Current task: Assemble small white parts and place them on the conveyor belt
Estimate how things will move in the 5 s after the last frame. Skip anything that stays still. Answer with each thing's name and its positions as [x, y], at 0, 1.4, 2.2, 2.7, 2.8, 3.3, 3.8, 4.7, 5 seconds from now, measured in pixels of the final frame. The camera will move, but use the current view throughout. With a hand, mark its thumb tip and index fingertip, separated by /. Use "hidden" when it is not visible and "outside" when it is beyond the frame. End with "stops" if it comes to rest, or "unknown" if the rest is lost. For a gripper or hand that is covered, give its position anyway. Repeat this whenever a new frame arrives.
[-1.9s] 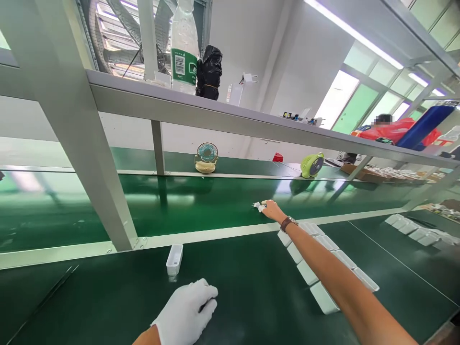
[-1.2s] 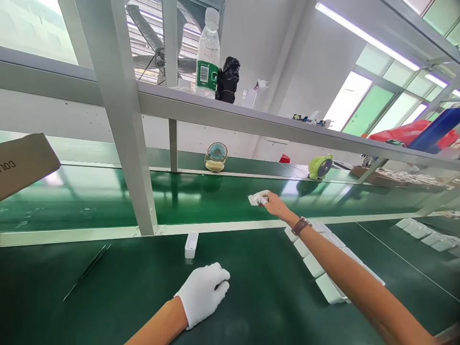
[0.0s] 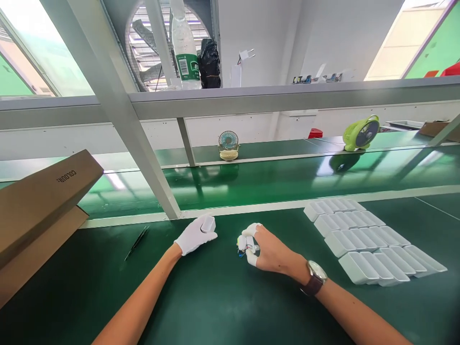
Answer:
white plug cap with circuit board: [245, 244] [235, 246] [234, 247] [234, 247] [234, 247] [235, 249] [230, 244] [222, 236] [223, 235]
right hand: [253, 252]/[245, 251] [246, 261]/[238, 238] [245, 263]/[236, 239] [245, 262]/[235, 240] [244, 262]/[235, 240] [239, 277]/[237, 241] [239, 262]/[235, 244] [240, 259]/[227, 248] [238, 258]/[225, 246]

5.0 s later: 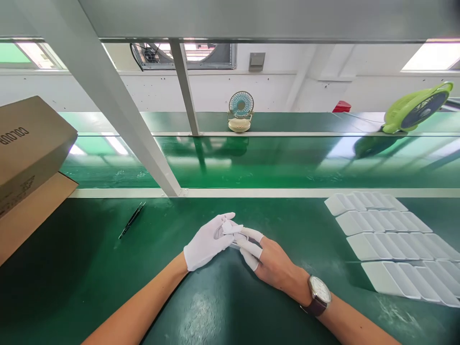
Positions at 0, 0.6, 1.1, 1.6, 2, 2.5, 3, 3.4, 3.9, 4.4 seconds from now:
white plastic charger shell: [234, 238] [230, 238] [229, 238] [242, 231] [243, 230] [235, 227] [218, 215] [211, 183] [194, 163] [194, 163]
white plug cap with circuit board: [230, 228] [225, 229] [227, 232] [228, 230] [230, 229] [231, 227] [213, 212] [208, 178] [192, 159] [192, 159]
left hand: [235, 236]/[236, 214] [210, 221]/[215, 204] [225, 225]/[227, 213] [240, 247]/[241, 217] [241, 244]/[239, 220] [234, 239]/[233, 220] [225, 222]/[219, 215] [224, 184]/[216, 187] [219, 177]/[211, 173] [252, 209]/[248, 207]
right hand: [246, 252]/[232, 239] [239, 246]/[223, 237] [237, 248]/[224, 235] [245, 227]/[237, 225] [243, 227]/[235, 227] [245, 241]/[236, 233] [247, 232]/[240, 226] [247, 232]/[241, 227] [247, 233]/[242, 229] [250, 235]/[243, 235]

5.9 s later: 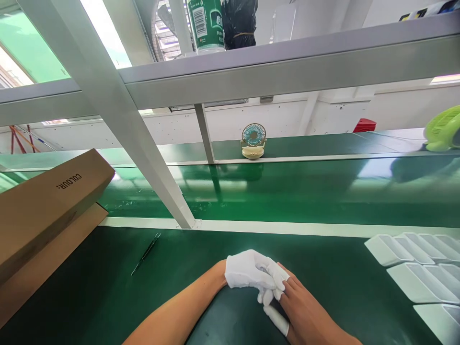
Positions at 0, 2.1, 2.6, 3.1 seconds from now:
white plastic charger shell: [437, 324] [429, 328] [291, 267] [215, 234]
left hand: [278, 287]/[282, 288] outside unknown

